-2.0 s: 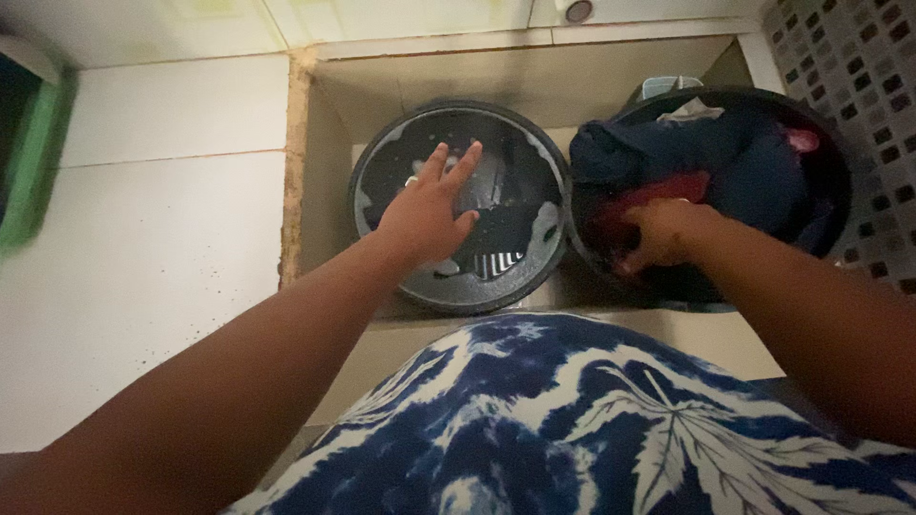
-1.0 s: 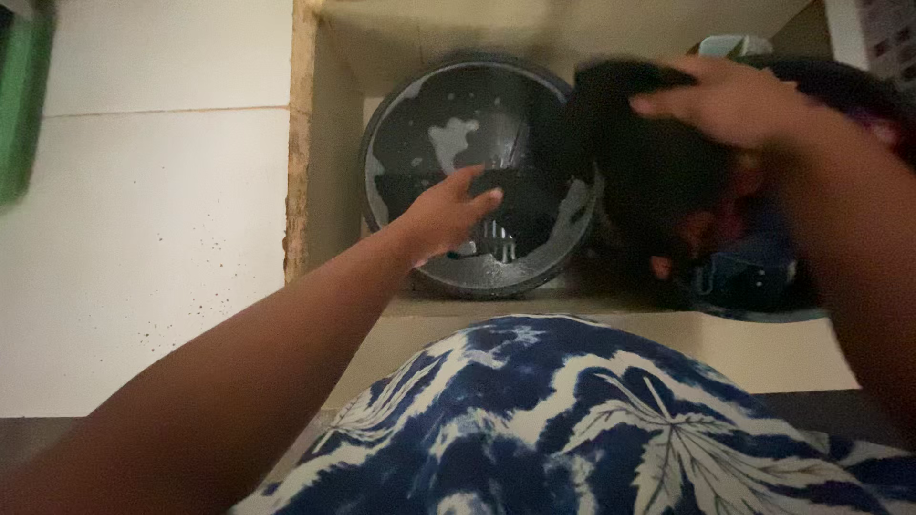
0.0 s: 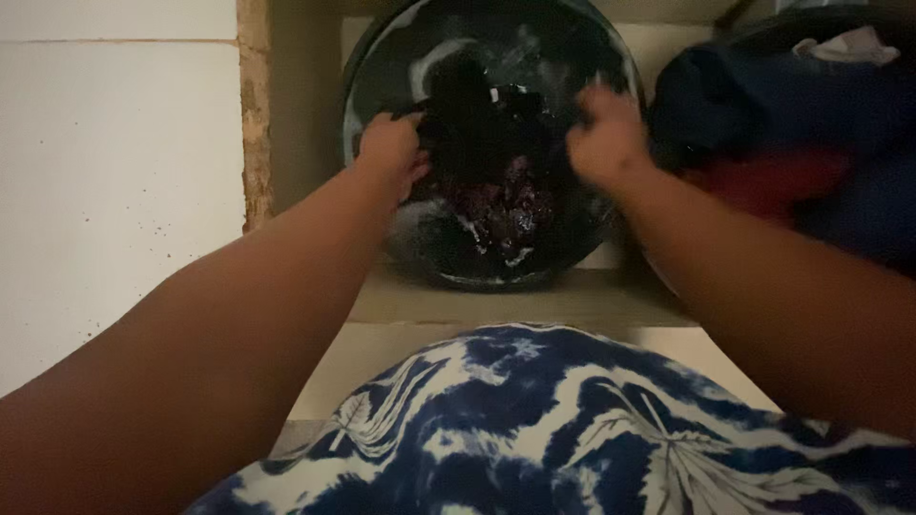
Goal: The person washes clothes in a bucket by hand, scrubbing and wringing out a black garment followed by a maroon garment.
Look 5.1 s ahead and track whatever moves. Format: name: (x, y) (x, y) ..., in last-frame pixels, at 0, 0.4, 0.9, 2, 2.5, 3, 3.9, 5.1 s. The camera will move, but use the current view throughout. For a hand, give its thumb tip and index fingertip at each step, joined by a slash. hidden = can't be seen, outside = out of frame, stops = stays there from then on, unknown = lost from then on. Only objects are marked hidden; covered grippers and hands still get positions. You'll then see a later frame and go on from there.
black bra: (479, 126) (481, 157) (474, 156) (548, 120) (505, 133) (486, 165) (471, 133) (453, 122)
left hand: (413, 119)/(404, 109) (470, 189)/(460, 131) (494, 91)/(481, 101) (533, 14)/(520, 56) (457, 195)/(447, 142) (482, 198)/(462, 157) (475, 113)/(488, 83) (469, 94)/(474, 131)
right hand: (575, 134)/(579, 89) (531, 215)/(514, 168) (500, 171)/(505, 125) (578, 17)/(586, 41) (534, 74)/(552, 48) (516, 187)/(515, 155) (424, 153)/(465, 116) (454, 114)/(482, 50)

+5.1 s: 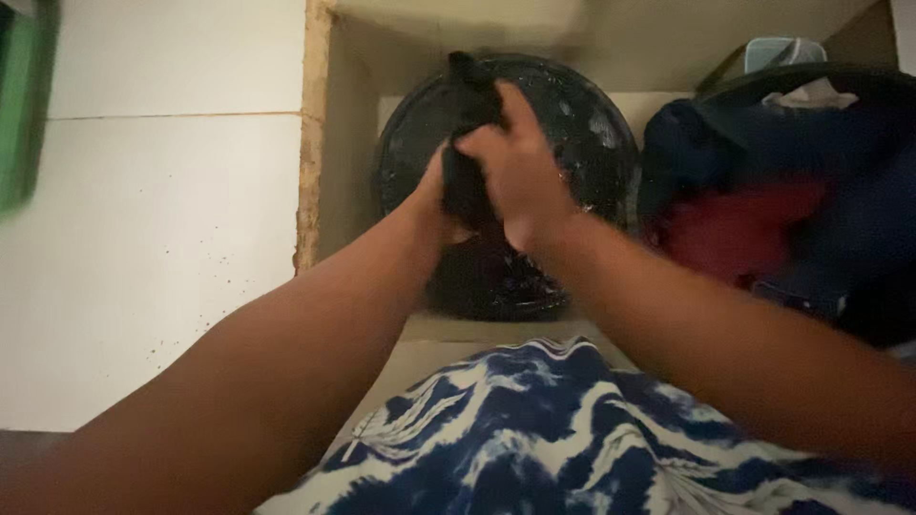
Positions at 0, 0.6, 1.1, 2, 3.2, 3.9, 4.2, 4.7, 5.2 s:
black bra: (469, 157) (514, 199) (501, 159) (523, 199) (458, 155) (506, 174) (501, 205) (462, 168) (483, 175)
left hand: (481, 137)/(488, 170) (477, 130)/(463, 135) (453, 96)/(478, 119) (459, 216)/(463, 187) (441, 108)/(477, 138) (457, 174)/(459, 181) (455, 187)/(459, 196) (427, 107)/(480, 138) (489, 98)/(523, 123)
right hand: (469, 143)/(490, 100) (578, 154)/(583, 115) (506, 135)/(530, 90) (588, 179)/(590, 136) (419, 155)/(436, 142) (561, 159)/(556, 146) (570, 228)/(540, 216) (451, 105)/(466, 118) (505, 133)/(508, 128)

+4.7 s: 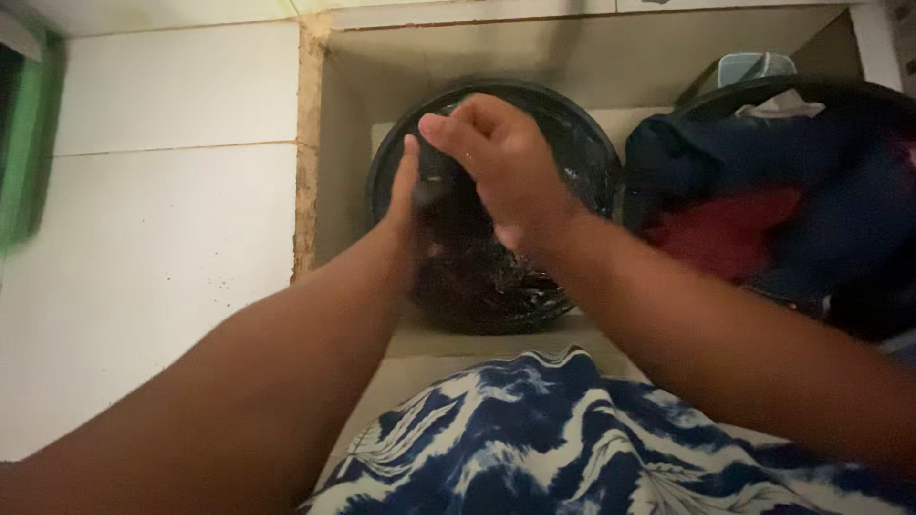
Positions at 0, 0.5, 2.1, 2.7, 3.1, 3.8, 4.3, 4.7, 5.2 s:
black bra: (447, 193) (469, 199) (476, 201) (499, 236) (467, 214) (475, 205) (500, 223) (507, 231) (448, 212)
left hand: (413, 138)/(465, 164) (471, 128)/(506, 149) (457, 149)/(486, 159) (479, 254)/(449, 261) (475, 164)/(449, 190) (451, 163)/(457, 190) (470, 225)/(448, 221) (489, 196)/(456, 193) (492, 194)/(483, 191)
right hand: (429, 138)/(445, 149) (487, 159)/(490, 154) (455, 195)/(470, 175) (556, 244)/(541, 215) (490, 200)/(473, 181) (498, 183)/(511, 184) (537, 226)/(544, 185) (534, 241)/(535, 233) (443, 171)/(433, 148)

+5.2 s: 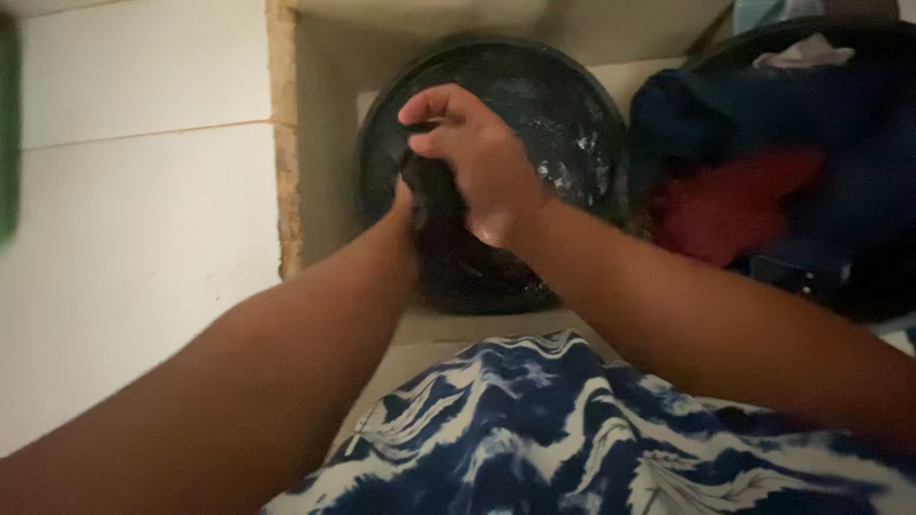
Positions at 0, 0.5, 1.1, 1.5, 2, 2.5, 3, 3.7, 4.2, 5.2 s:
black bra: (434, 193) (495, 192) (495, 209) (497, 187) (503, 146) (546, 143) (536, 110) (493, 138) (467, 201) (483, 246)
left hand: (483, 169)/(475, 165) (455, 156)/(446, 179) (488, 252)/(470, 189) (513, 235)/(466, 154) (484, 151)/(487, 88) (533, 164)/(547, 114) (546, 161)/(495, 56) (451, 95)/(486, 96) (494, 30)/(531, 64) (516, 194)/(508, 200)
right hand: (419, 154)/(408, 127) (523, 150)/(558, 166) (524, 217)/(532, 201) (518, 171)/(521, 179) (579, 134)/(557, 164) (609, 81)/(528, 94) (572, 36)/(556, 49) (540, 6)/(535, 25) (408, 186)/(460, 188) (431, 295)/(424, 293)

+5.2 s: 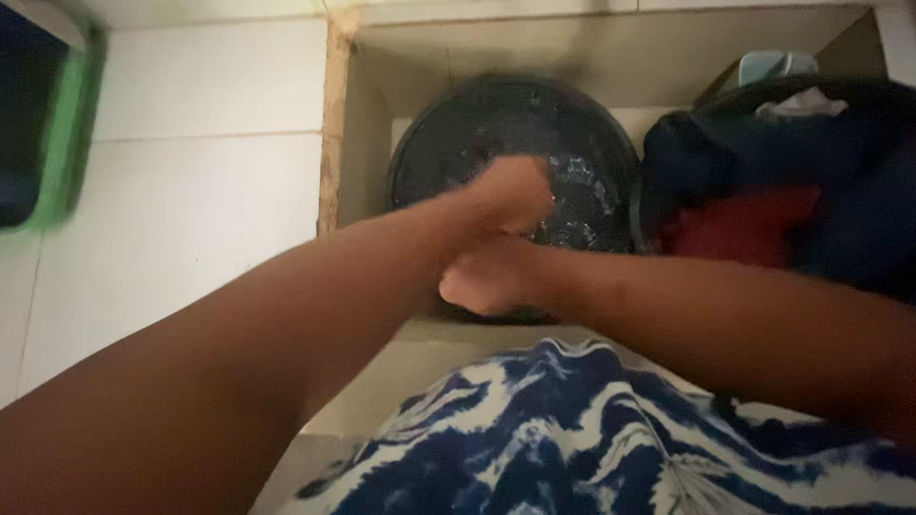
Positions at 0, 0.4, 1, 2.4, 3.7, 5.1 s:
black bra: (515, 236) (416, 219) (255, 253) (243, 276) stops
maroon patterned garment: (503, 256) (503, 256) (472, 216) (513, 222) (517, 194) (526, 193)
left hand: (542, 201)/(534, 208) (394, 167)/(407, 186) (189, 251)/(195, 268) (515, 158)/(526, 162) (463, 108)/(494, 121) (467, 139)/(498, 156)
right hand: (459, 289)/(452, 287) (446, 253)/(447, 215) (524, 223)/(524, 197) (537, 275)/(535, 243) (571, 144)/(584, 143) (576, 146)/(591, 157)

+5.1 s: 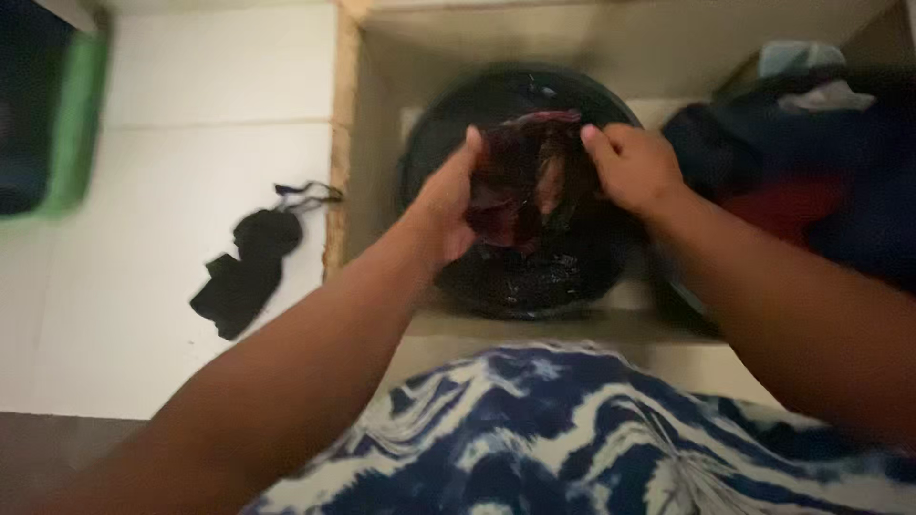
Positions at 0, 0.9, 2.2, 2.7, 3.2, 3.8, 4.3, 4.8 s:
maroon patterned garment: (527, 183) (515, 109) (508, 213) (500, 236) (494, 222) (485, 205) (506, 219) (510, 240)
left hand: (467, 128)/(499, 145) outside/(522, 25) (441, 180)/(432, 186) (517, 203)/(475, 193) (467, 146)/(484, 169) (492, 145)/(506, 165) (450, 174)/(456, 198) (492, 194)/(464, 205)
right hand: (579, 135)/(593, 147) (505, 251)/(493, 206) (604, 168)/(615, 154) (516, 209)/(538, 178) (539, 158)/(506, 182) (466, 148)/(460, 169) (580, 166)/(598, 172) (543, 232)/(558, 211)

